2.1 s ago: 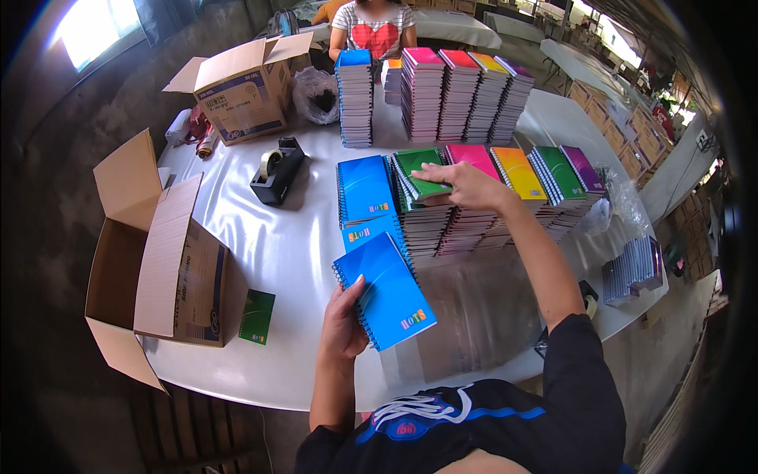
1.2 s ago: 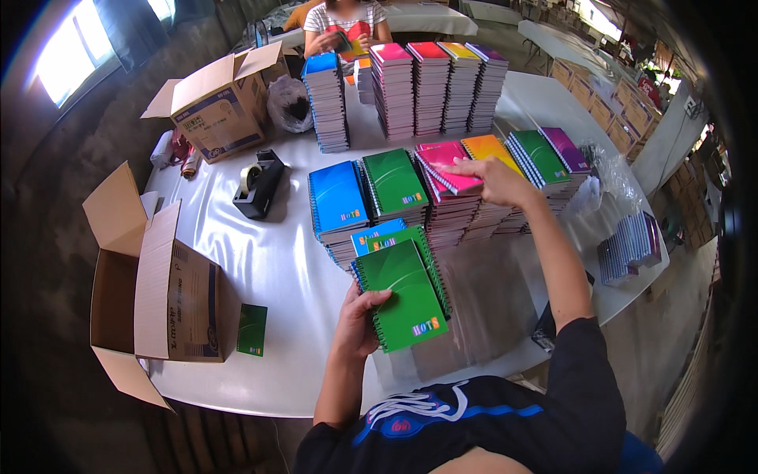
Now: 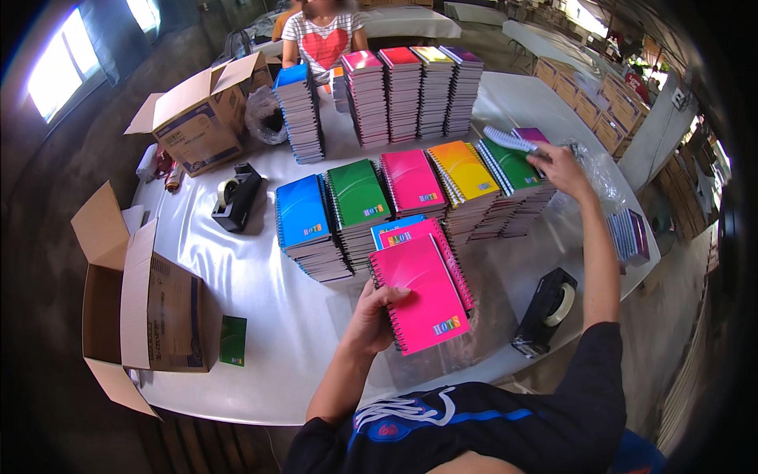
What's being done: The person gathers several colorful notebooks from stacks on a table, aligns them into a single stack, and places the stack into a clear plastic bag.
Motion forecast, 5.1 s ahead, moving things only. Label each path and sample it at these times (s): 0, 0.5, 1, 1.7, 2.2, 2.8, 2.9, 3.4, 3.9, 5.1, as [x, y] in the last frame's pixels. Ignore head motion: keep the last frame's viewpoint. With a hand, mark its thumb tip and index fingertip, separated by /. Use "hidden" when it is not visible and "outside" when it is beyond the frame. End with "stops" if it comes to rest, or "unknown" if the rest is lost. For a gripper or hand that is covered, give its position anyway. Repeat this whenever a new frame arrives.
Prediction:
bundle of spiral notebooks with blue cover: [419, 289] [402, 290] [411, 287] [426, 305] [392, 329] [412, 336] [417, 339] [421, 337] [425, 321] [434, 314]
pink spiral notebooks: [420, 293] [397, 235] [400, 232] [413, 249] hidden hidden hidden hidden hidden hidden
green spiral notebooks: [512, 141] [404, 293] [412, 289] [391, 306] hidden hidden hidden hidden hidden hidden
green spiral notebook: [512, 167] [512, 167] [507, 164] [439, 303] [417, 304] hidden hidden hidden hidden hidden
purple spiral notebook: [534, 139] [534, 139] [534, 139] [539, 155] [389, 334] hidden hidden hidden hidden hidden
clear plastic wrapping: [474, 314] [474, 314] [474, 314] [474, 314] [474, 314] [474, 314] [474, 314] [474, 314] [474, 314] [419, 350]
left hand: [402, 291]/[408, 264] [392, 296]/[401, 271] [398, 291]/[406, 269] [398, 315]/[412, 289] [376, 337]/[388, 319] [389, 359]/[383, 308] [409, 369]/[389, 312] [434, 354]/[399, 321] [428, 324]/[392, 302] [373, 331]/[370, 331]
right hand: [532, 161]/[527, 145] [441, 346]/[421, 295] [531, 192]/[526, 171] [556, 188]/[556, 159] [423, 401]/[407, 360] [417, 362]/[424, 303] [421, 361]/[434, 296] [422, 357]/[425, 319] [437, 334]/[432, 297] [441, 314]/[433, 303]

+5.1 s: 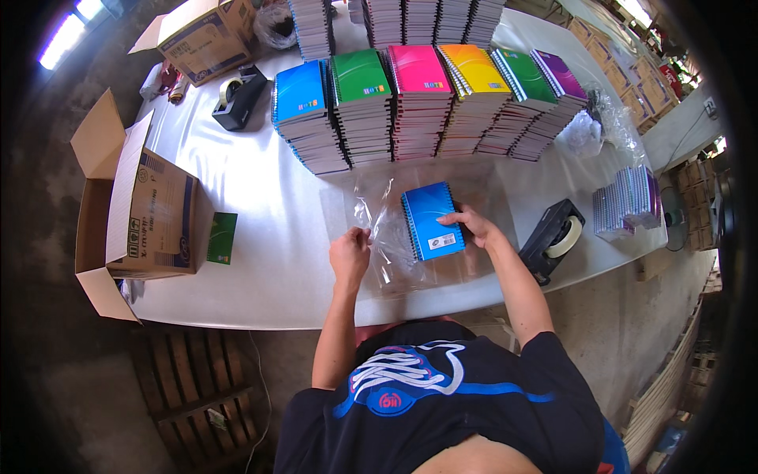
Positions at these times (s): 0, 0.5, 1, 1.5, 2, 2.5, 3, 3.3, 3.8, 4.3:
bundle of spiral notebooks with blue cover: [432, 222] [432, 220] [414, 214] [415, 210] [419, 218] [422, 218] [416, 215] [418, 218] stops
clear plastic wrapping: [409, 231] [418, 227] [425, 226] [427, 224] [433, 229] [438, 232] [419, 230] [424, 231] [417, 226] [414, 229]
left hand: [367, 233]/[364, 233] [385, 247]/[372, 201] [414, 252]/[397, 191] [428, 248]/[410, 188] [417, 242]/[417, 210] [419, 243]/[419, 210] [421, 243]/[447, 213] [418, 241]/[435, 219] [424, 242]/[434, 219] [421, 247]/[414, 203]
right hand: [440, 221]/[433, 211] [438, 218]/[432, 210] [417, 217]/[414, 206] [413, 214]/[439, 188] [457, 246]/[474, 226] [483, 233]/[497, 225] [442, 240]/[443, 244] [441, 233]/[438, 215] [483, 223]/[473, 186] [435, 223]/[431, 217]

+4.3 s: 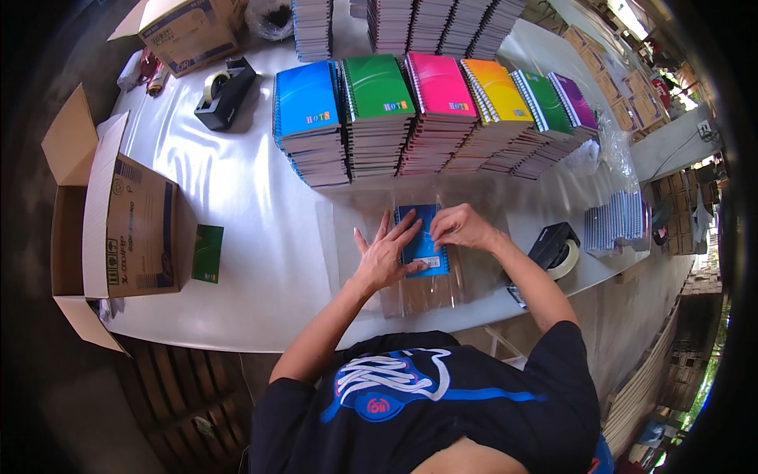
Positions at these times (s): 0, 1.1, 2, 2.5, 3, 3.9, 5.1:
left hand: [423, 267]/[417, 221] [428, 253]/[425, 226] [427, 251]/[421, 215] [427, 250]/[419, 212] [428, 299]/[376, 233] [384, 300]/[413, 275] [386, 306]/[422, 270]
right hand: [439, 243]/[436, 237] [506, 259]/[536, 248] [474, 261]/[468, 255] [419, 234]/[446, 229] [420, 274]/[458, 218] [429, 289]/[432, 260] [551, 290]/[542, 284]

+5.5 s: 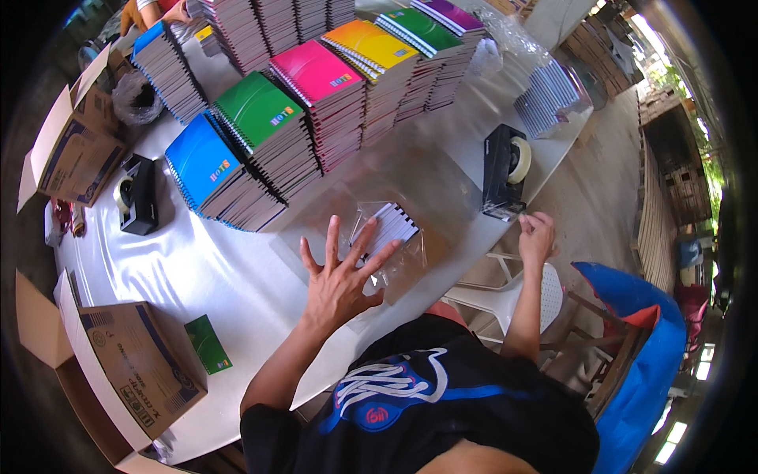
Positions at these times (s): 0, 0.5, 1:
left hand: [378, 298]/[397, 244] [375, 298]/[397, 247] [383, 239]/[379, 233]
right hand: [515, 216]/[515, 212] [377, 232]/[337, 177] [403, 245]/[393, 233]

